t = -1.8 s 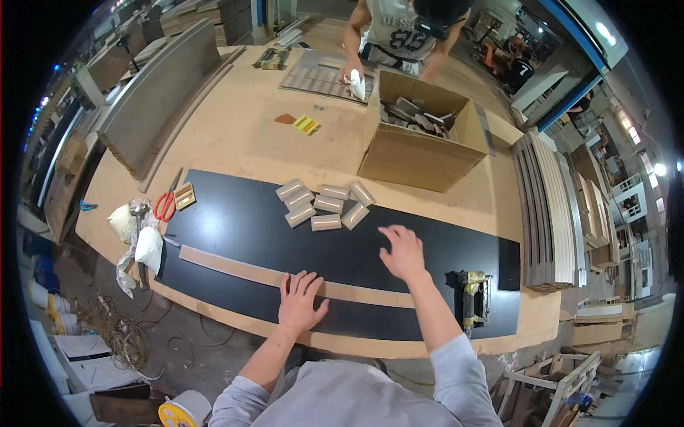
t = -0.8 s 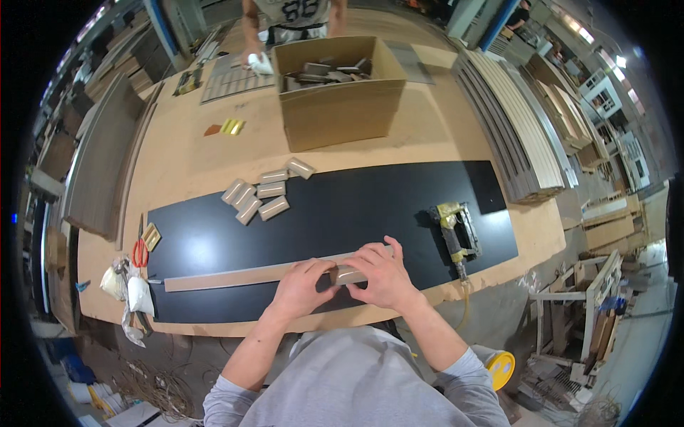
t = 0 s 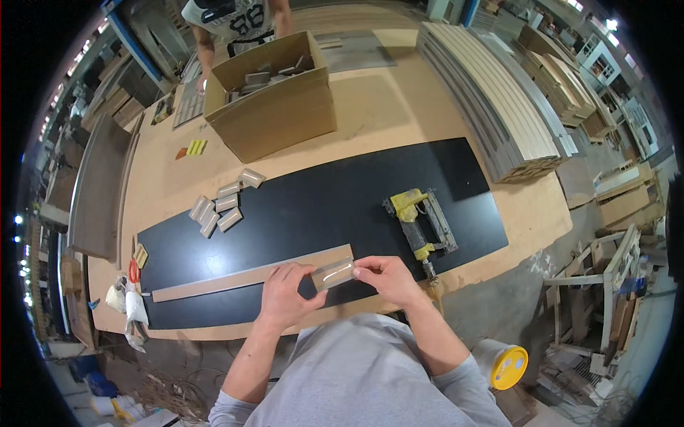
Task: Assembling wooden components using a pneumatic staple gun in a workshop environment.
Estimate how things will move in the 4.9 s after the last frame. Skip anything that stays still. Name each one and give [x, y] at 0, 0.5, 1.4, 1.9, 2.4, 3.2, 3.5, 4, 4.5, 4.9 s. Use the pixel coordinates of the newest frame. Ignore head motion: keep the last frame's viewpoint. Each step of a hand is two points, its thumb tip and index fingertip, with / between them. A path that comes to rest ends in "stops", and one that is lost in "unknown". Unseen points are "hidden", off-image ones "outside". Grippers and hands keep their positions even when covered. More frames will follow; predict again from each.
long wooden strip: [251, 276] [251, 276] [254, 282] [248, 298] [260, 299] [263, 303] [261, 303] [255, 304] stops
small wooden block with glue line: [333, 273] [344, 263] [374, 259] [360, 263] [360, 267] hidden hidden hidden hidden hidden
left hand: [320, 292]/[312, 271] [334, 287]/[324, 267] [316, 266]/[314, 252] [312, 274]/[304, 264] [332, 283]/[327, 257] [335, 288]/[336, 265] [334, 289]/[334, 266] [334, 288]/[332, 264] [340, 285]/[339, 265] [342, 284]/[341, 265]
right hand: [355, 271]/[350, 268] [358, 276]/[350, 258] [384, 249]/[377, 258] [375, 274]/[373, 251] [370, 276]/[365, 257] [368, 277]/[364, 258] [366, 277]/[363, 259] [362, 283]/[363, 262] [359, 278]/[361, 271] [365, 268]/[368, 261]

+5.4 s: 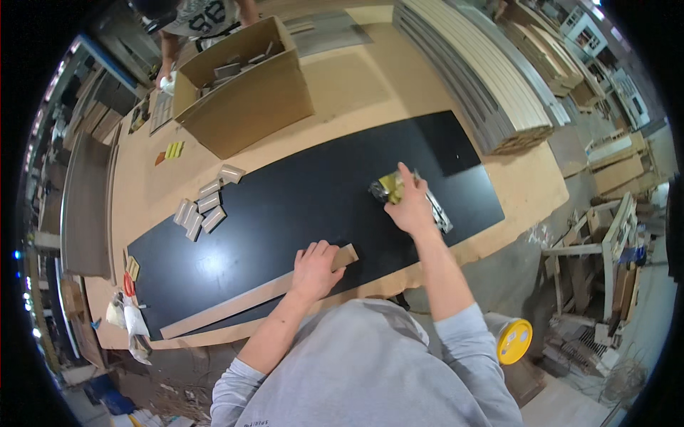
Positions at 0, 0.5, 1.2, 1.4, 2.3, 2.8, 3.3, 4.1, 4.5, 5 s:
long wooden strip: [260, 294] [255, 297] [251, 298] [251, 297] [250, 298] [245, 302] stops
yellow pneumatic staple gun: [406, 196] [386, 251] [373, 248] [381, 257] [377, 262] [357, 264] [352, 261] [359, 267] [359, 266] [390, 223]
left hand: [341, 271]/[336, 250] [345, 270]/[342, 250] [347, 268]/[342, 249] [348, 268]/[342, 252] [335, 272]/[329, 255] [336, 274]/[327, 259] [337, 277]/[328, 260] [337, 275]/[327, 260] [337, 273]/[327, 259] [314, 276]/[301, 263]
right hand: [393, 205]/[404, 165] [379, 264]/[367, 229] [362, 266]/[354, 231] [369, 274]/[360, 241] [363, 281]/[358, 243] [347, 283]/[338, 246] [343, 282]/[334, 245] [354, 287]/[340, 252] [352, 287]/[340, 251] [372, 248]/[376, 210]

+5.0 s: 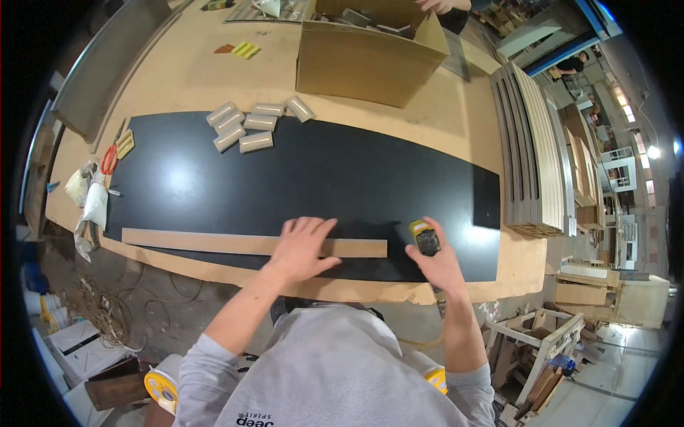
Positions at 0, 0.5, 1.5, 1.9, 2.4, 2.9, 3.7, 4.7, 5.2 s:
long wooden strip: [248, 244] [235, 248] [224, 247] [151, 112] [234, 225] [226, 229] [260, 233] [267, 230] [240, 225]
yellow pneumatic staple gun: [425, 239] [450, 236] stops
small wooden block with glue line: [299, 108] [299, 108] [299, 108] [299, 108] [299, 108] [307, 115] [381, 250] hidden hidden
left hand: [333, 252]/[328, 233] [292, 265]/[294, 244] [181, 238]/[200, 227] [127, 154]/[189, 101] [249, 242]/[254, 216] [306, 261]/[312, 224] [334, 259]/[343, 235] [336, 252]/[347, 231] [345, 254]/[350, 237]
right hand: [405, 253]/[419, 222] [357, 267]/[359, 240] [359, 258]/[361, 234] [266, 276]/[270, 248] [347, 206]/[352, 196] [308, 132]/[323, 121] [375, 261]/[379, 239] [370, 258]/[374, 240] [376, 257]/[380, 241]

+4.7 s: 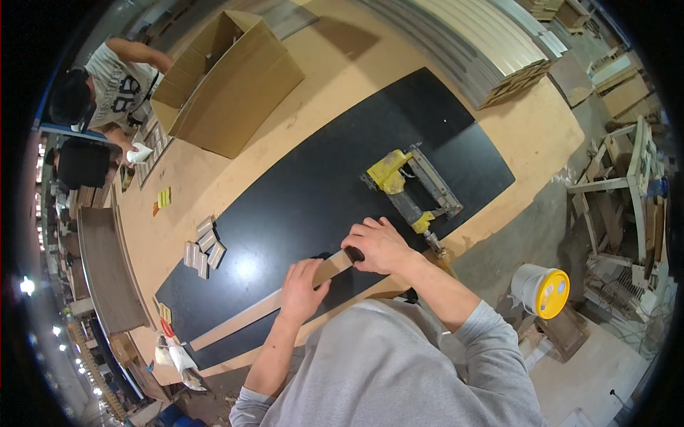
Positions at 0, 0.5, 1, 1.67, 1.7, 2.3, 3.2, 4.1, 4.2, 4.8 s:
long wooden strip: [274, 301] [257, 310] [257, 308] [274, 300] [273, 300] [272, 302] [263, 307] stops
yellow pneumatic staple gun: [413, 187] [413, 187] [413, 187] [413, 187] [413, 187] [413, 187] [391, 180] [367, 252] [365, 251] [373, 261]
left hand: [326, 282]/[320, 261] [339, 275]/[332, 259] [346, 270]/[339, 256] [339, 274]/[332, 255] [338, 275]/[331, 256] [335, 276]/[329, 256] [344, 270]/[335, 251] [350, 267]/[341, 252] stops
right hand: [359, 264]/[349, 248] [365, 258]/[356, 243] [373, 252]/[363, 239] [360, 264]/[350, 245] [359, 265]/[351, 246] [349, 271]/[348, 259] [393, 201]/[389, 152] [360, 271]/[343, 240] [358, 270]/[341, 239] [364, 281]/[350, 246]

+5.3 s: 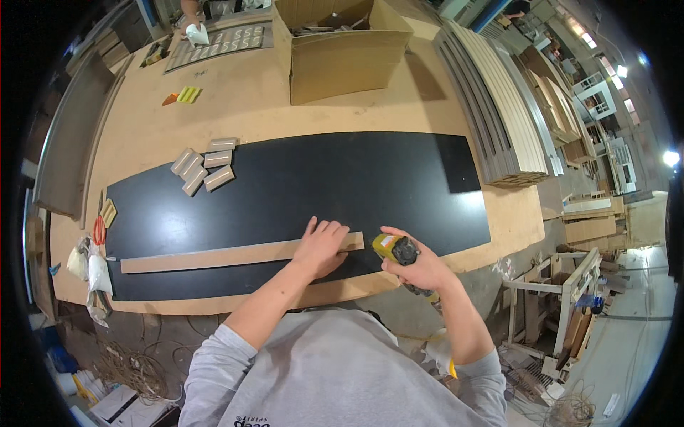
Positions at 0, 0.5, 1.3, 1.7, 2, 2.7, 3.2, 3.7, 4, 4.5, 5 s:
long wooden strip: [238, 255] [220, 246] [234, 258] [242, 266] [241, 266] [248, 266] [247, 262] [234, 248] stops
yellow pneumatic staple gun: [399, 254] [411, 232] [407, 230] [401, 249] [364, 255] [363, 261] [362, 262] [410, 227] [388, 224] [322, 223] hidden
left hand: [342, 255]/[343, 236] [323, 257]/[320, 242] [325, 257]/[325, 237] [329, 261]/[329, 242] [333, 260]/[333, 241] [335, 261]/[334, 242] [334, 260]/[333, 241] [357, 255]/[345, 207] [281, 280]/[268, 247] [120, 216]/[120, 215] [129, 209]/[126, 206]
right hand: [385, 268]/[384, 232] [392, 241]/[411, 211] [385, 235]/[409, 203] [395, 262]/[394, 215] [351, 264]/[350, 229] [347, 273]/[349, 241] [346, 276]/[350, 240] [489, 243]/[447, 190] [463, 217]/[422, 188] [379, 203]/[355, 186] [309, 178]/[292, 180]

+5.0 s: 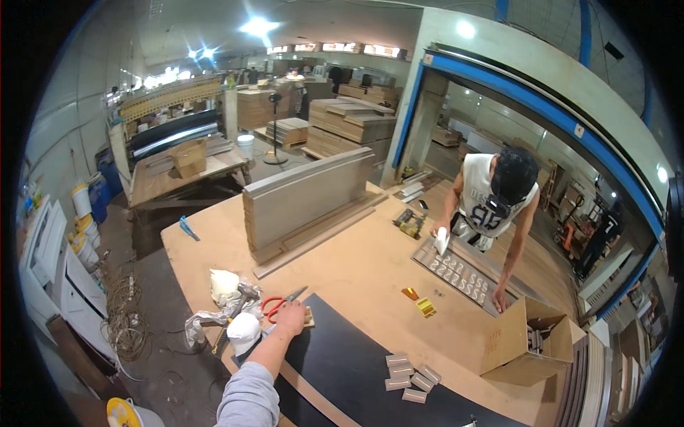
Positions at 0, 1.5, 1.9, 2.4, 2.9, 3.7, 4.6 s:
copper-colored strip of staples: hidden [415, 424] outside outside outside outside outside
left hand: [303, 317]/[301, 312] [399, 425]/[398, 418] outside outside outside outside/[433, 422] outside
right hand: outside outside/[477, 425] outside outside outside/[457, 426] outside/[460, 426] outside

